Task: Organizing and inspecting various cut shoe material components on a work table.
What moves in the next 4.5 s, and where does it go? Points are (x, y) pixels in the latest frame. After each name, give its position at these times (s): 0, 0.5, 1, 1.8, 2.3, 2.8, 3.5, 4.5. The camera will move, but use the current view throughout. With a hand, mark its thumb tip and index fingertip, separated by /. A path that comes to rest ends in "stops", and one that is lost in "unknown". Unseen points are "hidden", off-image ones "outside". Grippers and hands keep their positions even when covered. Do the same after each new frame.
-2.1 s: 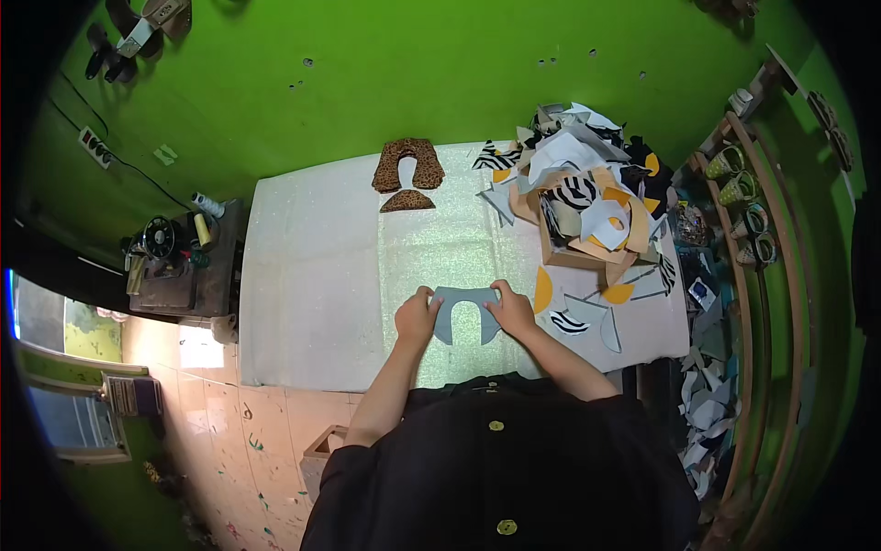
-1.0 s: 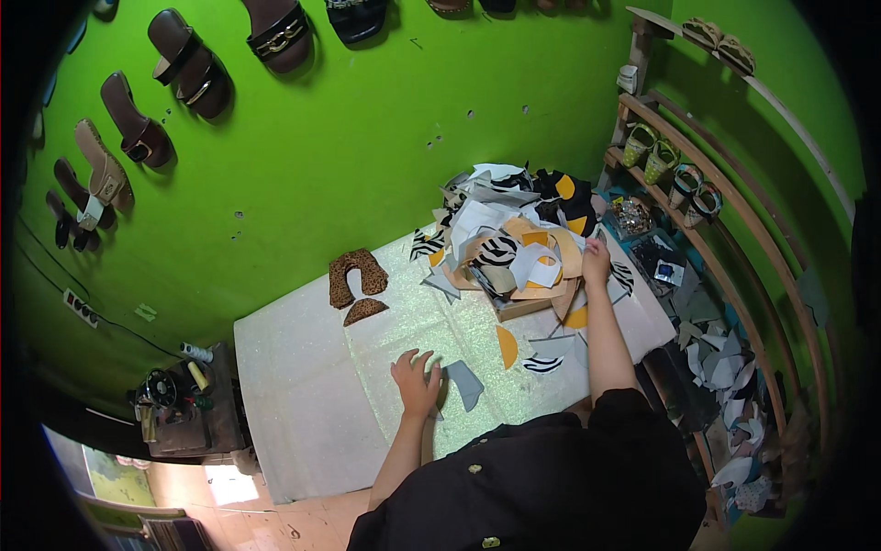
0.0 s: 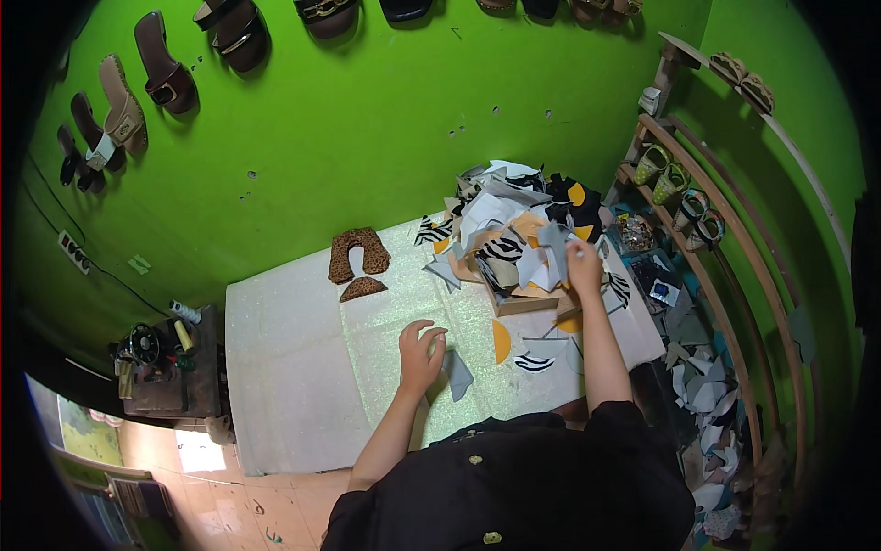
gray U-shaped shoe upper piece: (555, 242) (529, 268) (529, 272) (470, 297) (432, 360) (432, 361) (428, 362) (442, 359)
left hand: (442, 340)/(444, 334) (486, 318)/(486, 308) (503, 313)/(501, 298) (460, 319)/(458, 311) (407, 365)/(403, 367) (426, 381)/(398, 360) (426, 383)/(399, 369) (432, 364)/(424, 348)
right hand: (570, 247)/(572, 243) (534, 280)/(539, 261) (531, 296)/(540, 276) (495, 290)/(490, 286) (454, 365)/(467, 372) (450, 371)/(459, 344) (448, 377)/(458, 346) (521, 301)/(540, 283)

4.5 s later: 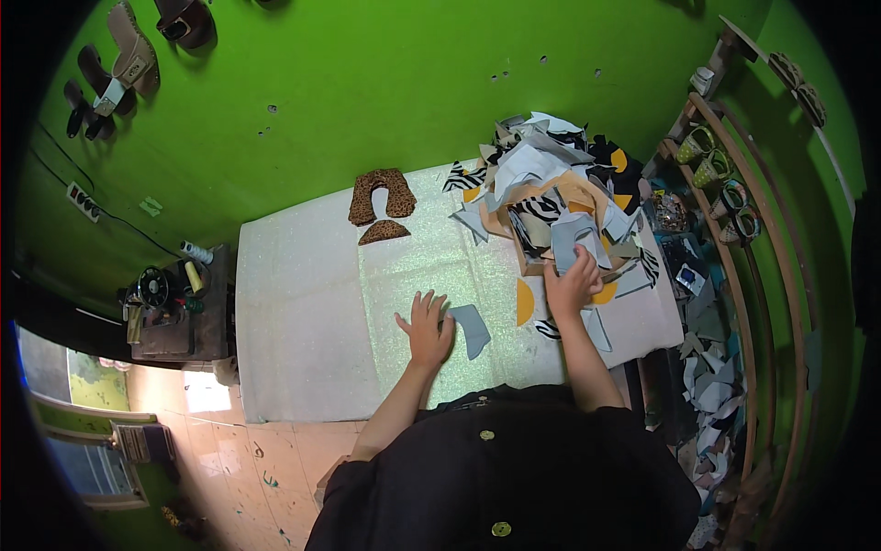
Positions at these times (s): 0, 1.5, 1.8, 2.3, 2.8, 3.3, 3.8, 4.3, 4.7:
gray U-shaped shoe upper piece: (570, 234) (447, 305) (449, 314) (451, 315) (461, 314) (461, 314) (461, 314) hidden hidden
gray U-shaped shoe upper piece: hidden (524, 307) (524, 307) (524, 307) (524, 307) (519, 306) (467, 304) (453, 309) (447, 315)
left hand: (450, 319)/(444, 300) (415, 310)/(413, 309) (424, 320)/(417, 324) (426, 323)/(415, 330) (452, 331)/(451, 308) (449, 315)/(447, 300) (468, 299)/(478, 294) (430, 316)/(433, 321) (432, 316)/(425, 314)
right hand: (551, 264)/(574, 248) (479, 322)/(483, 326) (476, 332)/(489, 340) (474, 341)/(489, 348) (470, 340)/(477, 314) (527, 310)/(529, 300) (471, 329)/(470, 312) (471, 308)/(473, 308) (468, 317)/(478, 325)

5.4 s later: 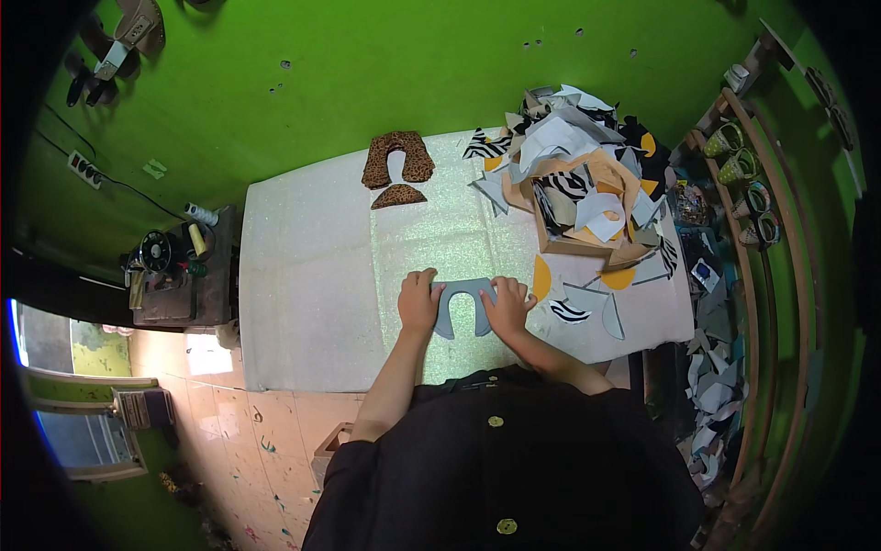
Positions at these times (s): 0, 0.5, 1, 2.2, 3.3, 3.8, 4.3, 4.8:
gray U-shaped shoe upper piece: hidden hidden hidden hidden (637, 151) (693, 160) (569, 304) (468, 309)
left hand: (443, 289)/(435, 275) (453, 301)/(448, 278) (470, 299)/(473, 278) (460, 294)/(457, 270) (535, 265)/(532, 251) (564, 256)/(562, 237) (547, 295)/(524, 265) (437, 308)/(428, 299)
right hand: (482, 296)/(494, 288) (470, 308)/(476, 278) (489, 298)/(491, 275) (471, 314)/(472, 286) (641, 153)/(641, 147) (691, 149)/(690, 141) (549, 290)/(547, 264) (500, 318)/(491, 313)

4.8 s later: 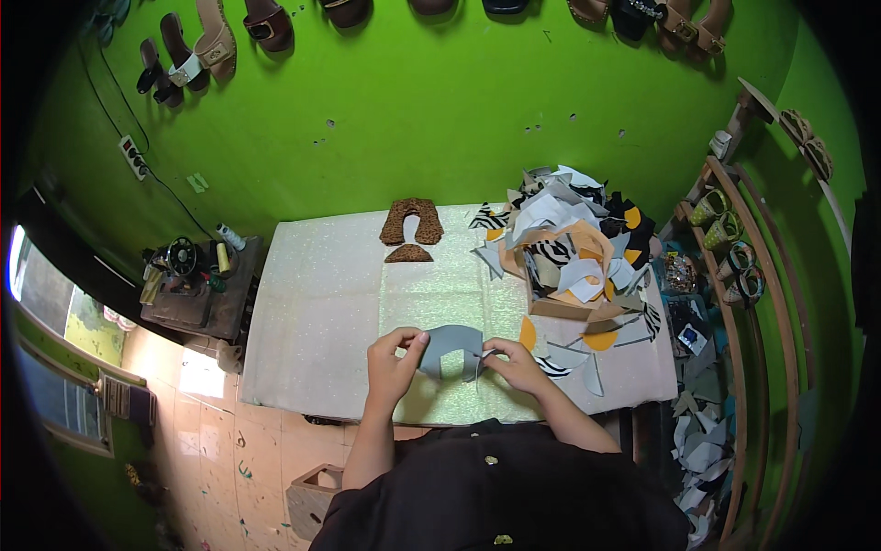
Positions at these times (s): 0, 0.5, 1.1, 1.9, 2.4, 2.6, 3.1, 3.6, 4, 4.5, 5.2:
gray U-shaped shoe upper piece: (452, 339) (387, 382) (434, 325) (437, 327) (442, 331) (442, 331) (442, 331) (442, 331) (442, 331) (442, 331) hidden
gray U-shaped shoe upper piece: hidden hidden hidden hidden hidden hidden (639, 246) (615, 215) (454, 306) (439, 360) (456, 339)
left hand: (427, 339)/(421, 332) (425, 380)/(419, 367) (434, 332)/(428, 333) (440, 344)/(429, 326) (446, 352)/(443, 330) (448, 350)/(444, 329) (446, 350)/(444, 331) (448, 337)/(442, 311) (447, 317)/(456, 313) (430, 370)/(433, 364) (444, 338)/(438, 324)
right hand: (482, 360)/(476, 355) (439, 370)/(435, 364) (474, 330)/(479, 331) (473, 344)/(483, 328) (458, 354)/(467, 330) (462, 345)/(474, 319) (627, 250)/(638, 248) (638, 207)/(639, 204) (481, 311)/(483, 300) (444, 367)/(442, 346) (473, 349)/(478, 355)

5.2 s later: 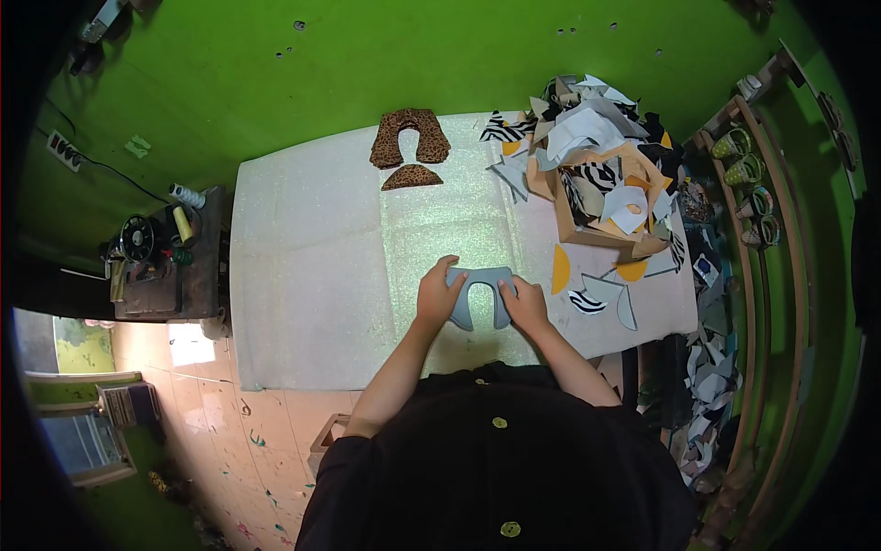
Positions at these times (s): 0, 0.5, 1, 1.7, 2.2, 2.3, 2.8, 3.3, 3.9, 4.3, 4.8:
gray U-shaped shoe upper piece: hidden hidden hidden (616, 142) (504, 312) (503, 306) (481, 275) stops
left hand: (465, 275)/(455, 258) (460, 276)/(448, 261) (475, 294)/(472, 267) (470, 271)/(466, 248) (497, 322)/(487, 254) (489, 334)/(491, 293) (455, 281)/(448, 275) (452, 284)/(434, 265) (462, 293)/(439, 263) (463, 293)/(447, 263) (455, 282)/(446, 267)
right hand: (499, 285)/(504, 290) (500, 283)/(508, 281) (521, 226)/(522, 204) (629, 151)/(622, 143) (533, 295)/(523, 283) (523, 299)/(511, 282) (513, 282)/(524, 259) (505, 283)/(511, 273) (502, 290)/(512, 266) (484, 290)/(488, 261) (600, 245)/(607, 230)

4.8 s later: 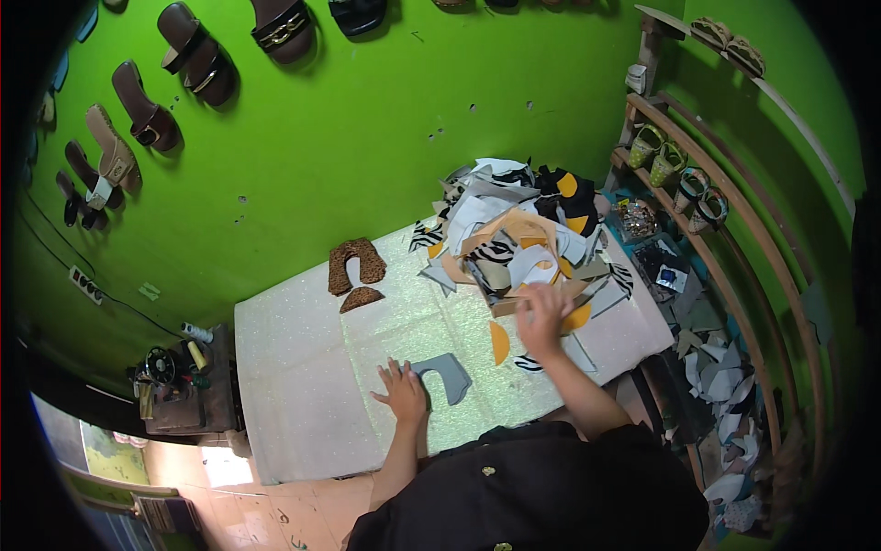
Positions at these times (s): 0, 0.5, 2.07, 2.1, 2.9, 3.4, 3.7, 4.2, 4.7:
stack of gray U-shaped pieces: hidden hidden (428, 366) (426, 367) (424, 364) (433, 375) (430, 383) (326, 330) (318, 272)
left hand: (413, 375)/(407, 364) (468, 341)/(470, 326) (426, 375)/(400, 366) (422, 379)/(397, 373) (419, 383)/(400, 386) (426, 393)/(410, 386) (420, 401)/(407, 391) (320, 351)/(304, 342) (306, 288)/(297, 283)
right hand: (519, 309)/(521, 293) (575, 254)/(577, 253) (497, 368)/(494, 366) (490, 373)/(486, 370) (454, 381)/(456, 354) (459, 384)/(458, 358) (456, 383)/(455, 365) (355, 343)/(350, 338) (338, 282)/(334, 277)

